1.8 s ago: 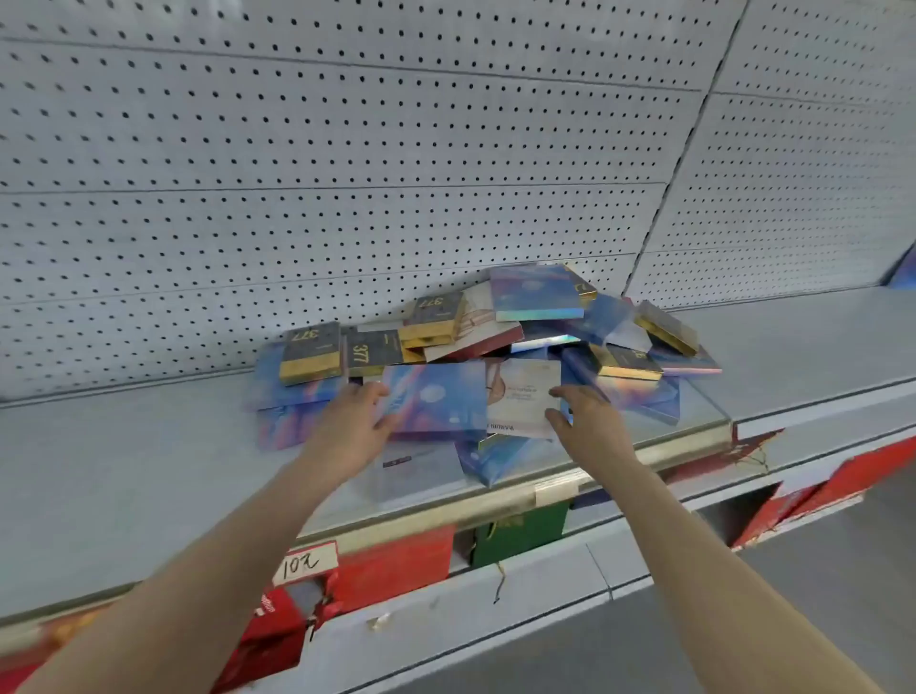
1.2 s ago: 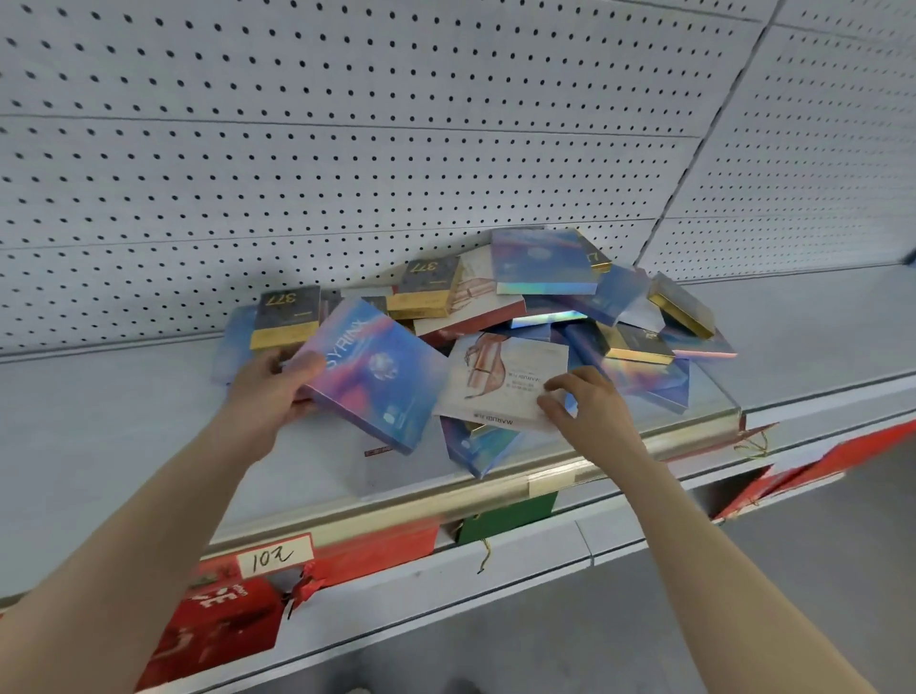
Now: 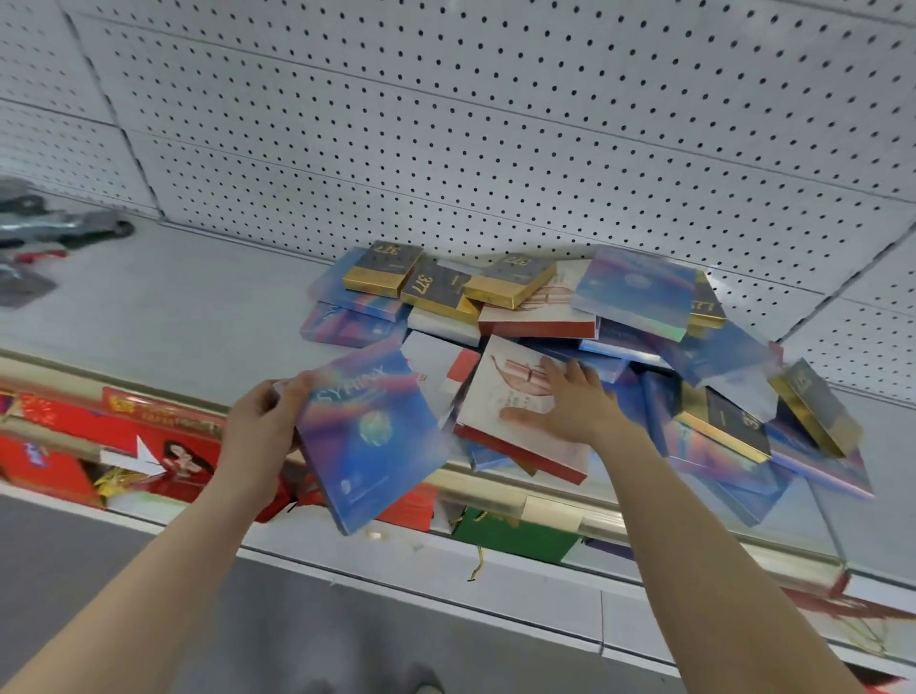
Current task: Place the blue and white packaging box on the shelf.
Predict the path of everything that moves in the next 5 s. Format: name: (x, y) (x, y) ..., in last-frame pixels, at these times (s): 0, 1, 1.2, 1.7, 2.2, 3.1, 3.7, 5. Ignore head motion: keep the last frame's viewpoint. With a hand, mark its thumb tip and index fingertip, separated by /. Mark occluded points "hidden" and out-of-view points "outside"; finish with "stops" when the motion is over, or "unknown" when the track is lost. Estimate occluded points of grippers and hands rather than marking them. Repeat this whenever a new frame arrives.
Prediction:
blue holographic SYRINX box: (369, 434) (409, 444) (438, 451) (540, 548) (767, 627) outside outside outside
white box with rose-gold bottle picture: (521, 406) (563, 399) (607, 433) (803, 660) outside outside outside outside
left hand: (304, 374)/(312, 397) (369, 376)/(377, 392) (393, 380)/(402, 402) (560, 508)/(546, 510) (912, 624)/(885, 630) outside outside outside
right hand: (503, 409)/(548, 356) (626, 409)/(618, 411) (676, 457)/(673, 454) outside outside outside outside outside

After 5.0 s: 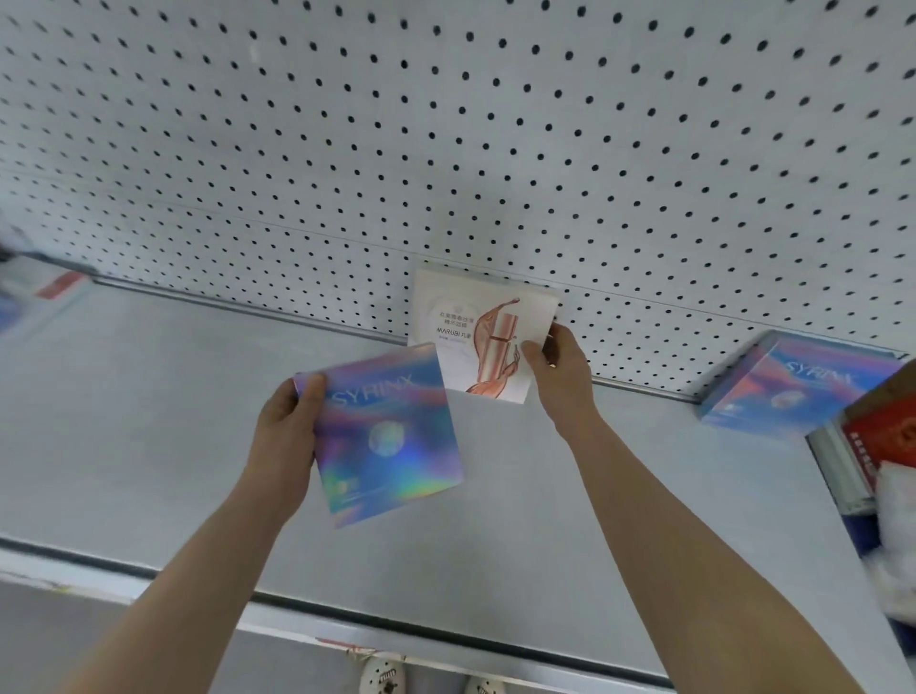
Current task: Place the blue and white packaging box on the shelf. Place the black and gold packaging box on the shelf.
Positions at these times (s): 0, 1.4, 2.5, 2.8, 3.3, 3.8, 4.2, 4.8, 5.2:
blue holographic SYRINX box: (384, 432) (620, 375) (631, 371) stops
left hand: (320, 375)/(338, 389) (503, 358)/(529, 293) (371, 522)/(354, 484) (58, 681)/(48, 646) outside outside outside outside outside
right hand: (529, 345)/(536, 329) (639, 374)/(654, 324) (481, 475)/(473, 440) (238, 573)/(230, 533) outside outside outside outside outside

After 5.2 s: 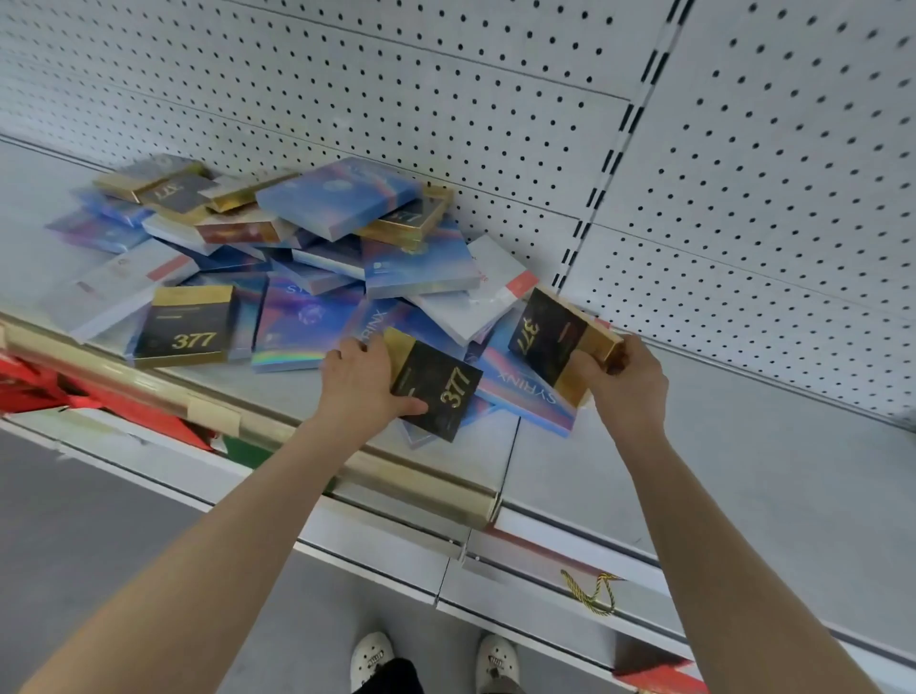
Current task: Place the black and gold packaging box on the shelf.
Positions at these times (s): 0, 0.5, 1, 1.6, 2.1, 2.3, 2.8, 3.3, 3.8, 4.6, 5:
black and gold 377 box: (561, 345) (691, 390) outside outside (885, 399) (880, 400) (891, 400) stops
black and gold 377 box: (431, 384) (570, 416) (811, 476) (786, 435) (791, 433) (802, 435) (862, 444) (819, 373) (798, 367) stops
blue holographic SYRINX box: (405, 326) (405, 326) (405, 326) (405, 326) (405, 326) (405, 326) (405, 326) (405, 326) (405, 326) (405, 326) (409, 355)
left hand: (423, 401)/(378, 337) (560, 378)/(545, 363) (826, 440)/(815, 426) (794, 399)/(791, 388) (800, 396)/(793, 385) (812, 400)/(809, 389) (895, 422)/(883, 392) (783, 414)/(756, 375) (777, 411)/(769, 376) (563, 434)/(564, 405) (420, 394)/(393, 358)
right hand: (584, 353)/(598, 351) (740, 400)/(744, 396) outside outside (903, 402)/outside (897, 410)/outside (901, 435)/(903, 398) (861, 371)/(856, 347) (845, 378)/(849, 341) (719, 396)/(716, 367) (519, 393)/(521, 336)

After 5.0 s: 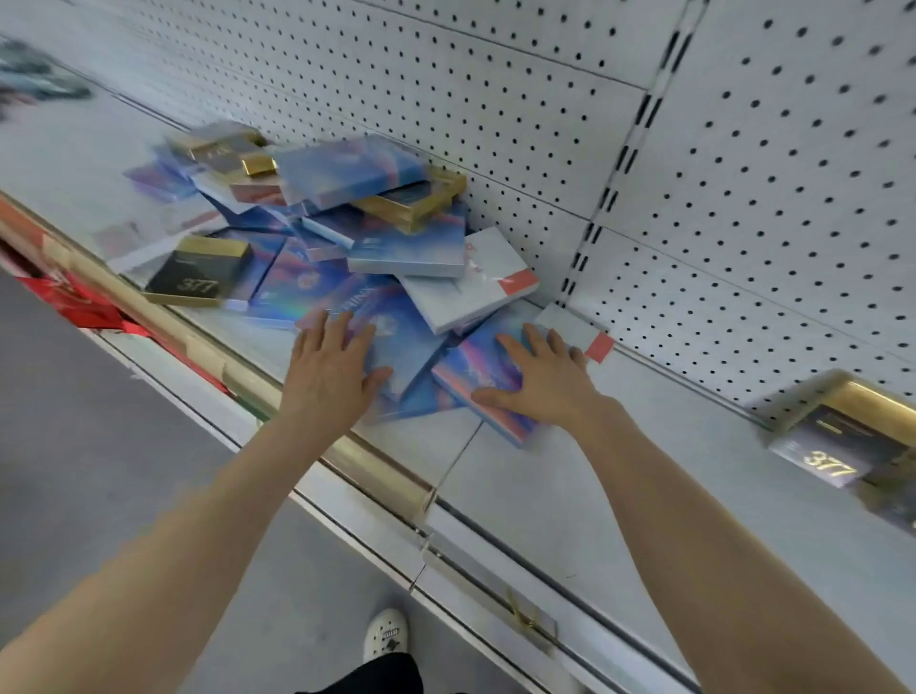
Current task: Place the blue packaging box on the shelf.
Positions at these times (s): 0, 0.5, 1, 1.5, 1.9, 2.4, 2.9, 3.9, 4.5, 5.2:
blue holographic SYRINX box: (498, 376) (526, 398) (550, 414) (672, 458) outside outside outside outside outside outside
blue holographic SYRINX box: (386, 333) (397, 346) (397, 379) (507, 456) outside outside outside outside outside outside
left hand: (379, 372)/(361, 331) (380, 362)/(326, 328) (364, 380)/(338, 344) (470, 416)/(455, 398) (661, 627)/(646, 604) outside outside outside outside outside
right hand: (477, 390)/(502, 334) (492, 412)/(527, 346) (558, 372)/(575, 375) (762, 474)/(788, 433) outside unknown

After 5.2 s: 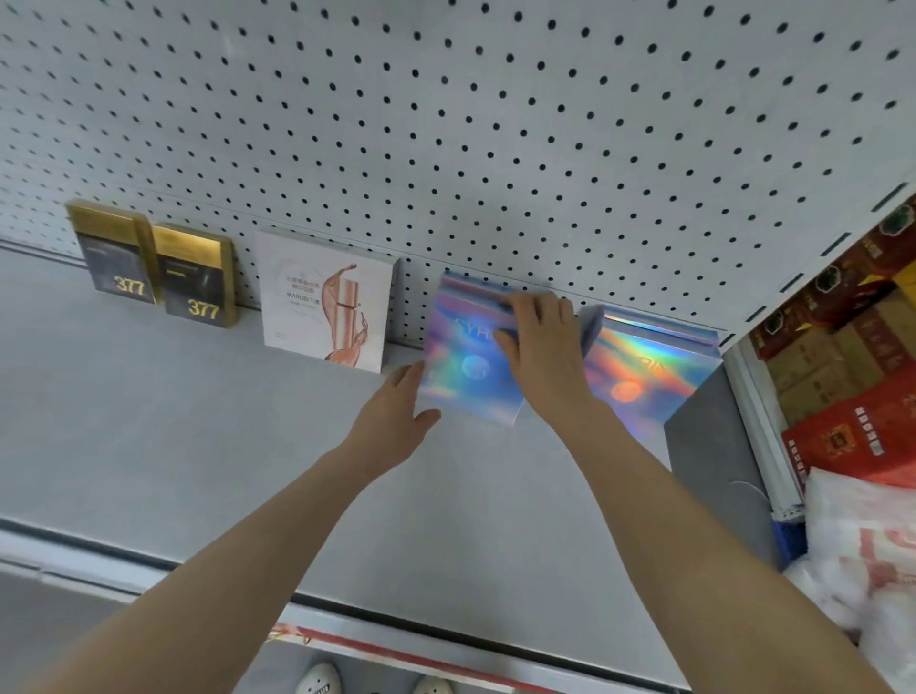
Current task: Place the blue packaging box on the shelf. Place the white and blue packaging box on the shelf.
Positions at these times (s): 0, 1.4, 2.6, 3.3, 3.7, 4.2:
blue holographic SYRINX box: (472, 358) (490, 347) stops
left hand: (437, 408)/(426, 358) outside outside outside outside outside
right hand: (503, 335)/(511, 307) (152, 468)/(135, 428) outside outside outside outside

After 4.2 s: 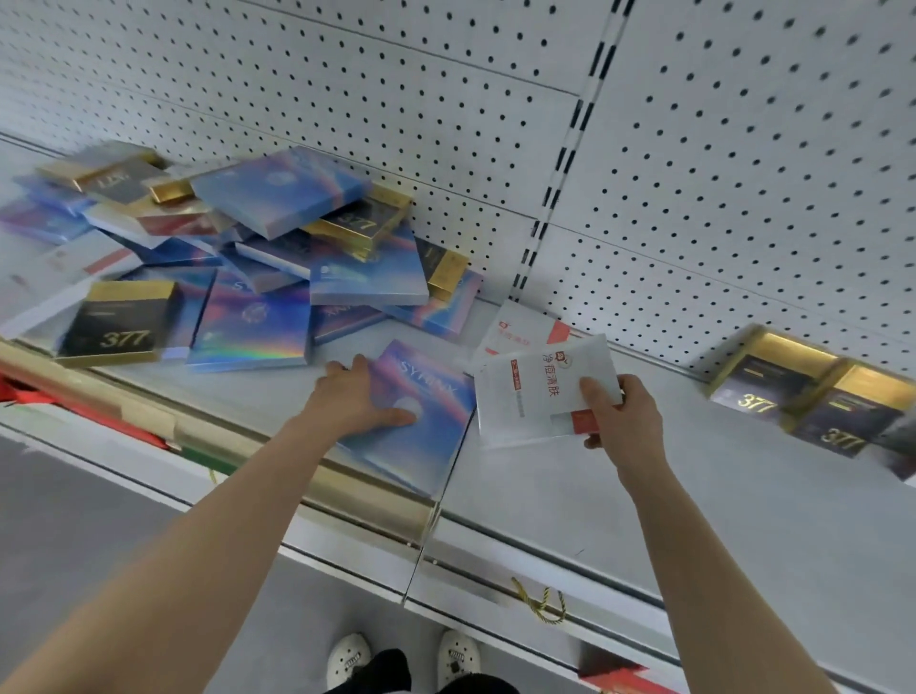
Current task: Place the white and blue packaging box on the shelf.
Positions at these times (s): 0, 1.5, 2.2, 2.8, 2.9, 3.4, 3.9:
white box with red corner mark: (547, 391) (661, 323) (680, 311) (680, 311) (680, 311) (680, 311) hidden
blue holographic SYRINX box: (409, 416) (551, 358) (630, 418) (702, 450) (727, 458) (828, 439) (811, 431)
white box with red corner mark: (520, 332) hidden (532, 348) (554, 384) (570, 378) (654, 345) (662, 337)
left hand: (416, 415)/(370, 366) (521, 335)/(524, 325) (538, 365)/(519, 332) (534, 368)/(533, 354) (546, 372)/(545, 348) (633, 354)/(626, 332) (643, 377)/(703, 300)
right hand: (589, 382)/(597, 386) (703, 314)/(697, 273) (674, 386)/(675, 384) (749, 434)/(754, 427) (772, 441)/(778, 426) (878, 432)/(879, 413) (852, 422)/(854, 406)

